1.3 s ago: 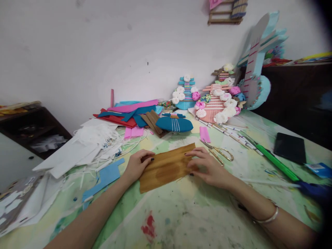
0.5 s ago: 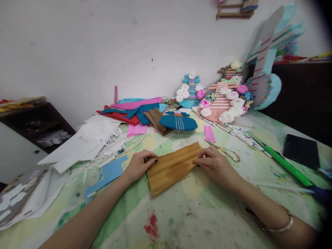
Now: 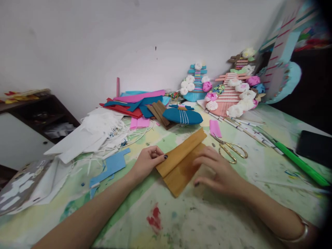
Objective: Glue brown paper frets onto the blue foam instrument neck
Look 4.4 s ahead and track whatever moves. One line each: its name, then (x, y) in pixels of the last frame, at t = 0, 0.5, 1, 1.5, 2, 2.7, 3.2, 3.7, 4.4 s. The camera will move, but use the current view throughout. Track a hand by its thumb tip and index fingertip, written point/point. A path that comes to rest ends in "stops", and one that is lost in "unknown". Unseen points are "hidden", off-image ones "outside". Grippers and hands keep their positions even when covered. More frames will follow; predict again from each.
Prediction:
brown crepe paper sheet: (182, 161) (182, 156) (180, 156) (182, 159) (181, 166) (184, 156) (182, 154) (184, 161) (184, 161)
left hand: (168, 156)/(163, 159) (172, 158)/(172, 157) (171, 166)/(164, 165) (165, 163)/(166, 165) (156, 151)/(160, 152) (163, 169)/(172, 167) (163, 156)/(164, 161) (162, 177)/(163, 178) (161, 176)/(162, 180)
right hand: (195, 179)/(194, 167) (187, 192)/(188, 174) (195, 173)/(192, 178) (194, 186)/(186, 192) (188, 186)/(184, 163) (203, 159)/(197, 158) (203, 152)/(203, 158) (203, 172)/(205, 174) (206, 172)/(207, 174)

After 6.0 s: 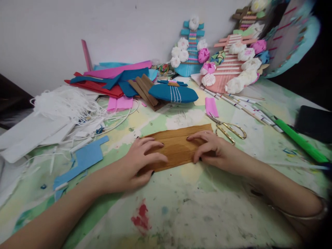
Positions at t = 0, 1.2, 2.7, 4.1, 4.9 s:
left hand: (150, 169)/(166, 165) (167, 169)/(167, 170) (159, 168)/(160, 171) (151, 170)/(154, 176) (147, 162)/(148, 165)
right hand: (201, 156)/(195, 164) (190, 159)/(194, 165) (205, 151)/(208, 156) (205, 155)/(199, 160) (201, 151)/(203, 156)

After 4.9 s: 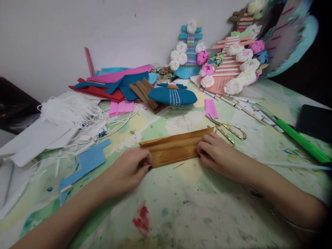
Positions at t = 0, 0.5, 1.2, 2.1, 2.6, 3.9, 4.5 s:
left hand: (148, 165)/(149, 168) (147, 163)/(152, 167) (154, 166)/(154, 171) (147, 160)/(149, 162) (149, 163)/(156, 168) (148, 159)/(150, 164) (146, 158)/(148, 166)
right hand: (200, 153)/(203, 158) (206, 151)/(205, 153) (203, 155)/(202, 160) (204, 151)/(203, 154) (203, 149)/(199, 151) (201, 149)/(198, 153) (204, 151)/(201, 153)

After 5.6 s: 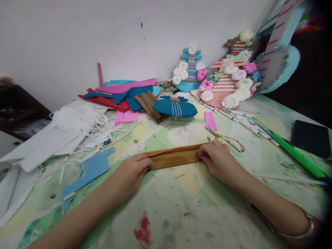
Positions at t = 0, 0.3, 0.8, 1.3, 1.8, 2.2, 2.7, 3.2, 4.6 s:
brown crepe paper sheet: (175, 156) (175, 156) (175, 155) (174, 156) (175, 154) (175, 154) (175, 153) (175, 150) (178, 149)
left hand: (147, 165)/(152, 172) (145, 163)/(150, 172) (148, 168)/(150, 173) (146, 164)/(147, 168) (145, 165)/(147, 167) (147, 164)/(150, 167) (150, 159)/(150, 166) (147, 160)/(149, 162) (149, 156)/(154, 160)
right hand: (205, 156)/(202, 158) (204, 155)/(198, 161) (200, 158)/(197, 162) (200, 157)/(198, 162) (203, 155)/(203, 157) (205, 155)/(202, 159) (204, 154)/(202, 158) (207, 153)/(202, 155) (196, 152)/(198, 150)

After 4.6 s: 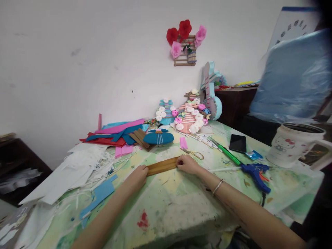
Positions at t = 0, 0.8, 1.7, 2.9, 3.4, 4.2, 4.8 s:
brown crepe paper sheet: (163, 166) (177, 186) (180, 201) (185, 204) (185, 202) (181, 179) (178, 178)
left hand: (144, 175)/(147, 178) (161, 174)/(165, 175) (176, 195)/(169, 174) (178, 197)/(167, 171) (177, 198)/(167, 172) (164, 186)/(168, 188) (166, 182)/(169, 182)
right hand: (174, 166)/(176, 164) (185, 209)/(181, 212) (177, 178)/(179, 176) (176, 173)/(173, 171) (176, 173)/(173, 170) (177, 161)/(174, 160) (180, 158)/(171, 156)

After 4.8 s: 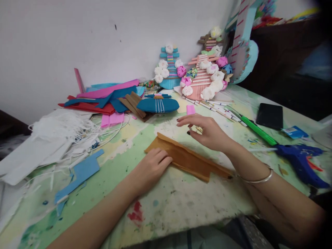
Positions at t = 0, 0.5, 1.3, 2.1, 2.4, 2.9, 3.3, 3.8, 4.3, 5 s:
brown crepe paper sheet: (185, 158) (164, 144) (162, 141) (165, 145) (163, 141) (167, 142) (165, 144) (163, 145) (162, 141) (163, 141)
left hand: (168, 163)/(172, 162) (157, 156)/(165, 153) (155, 155)/(163, 151) (158, 155)/(165, 151) (159, 157)/(167, 155) (163, 153)/(163, 149) (158, 150)/(158, 152) (153, 147)/(157, 146) (163, 156)/(165, 161) (163, 158)/(168, 160)
right hand: (190, 134)/(177, 130) (183, 150)/(172, 153) (206, 110)/(208, 117) (181, 150)/(177, 151) (185, 140)/(180, 143) (191, 144)/(183, 147) (178, 148)/(175, 150) (174, 151)/(172, 153) (169, 154)/(168, 159) (169, 154)/(169, 158)

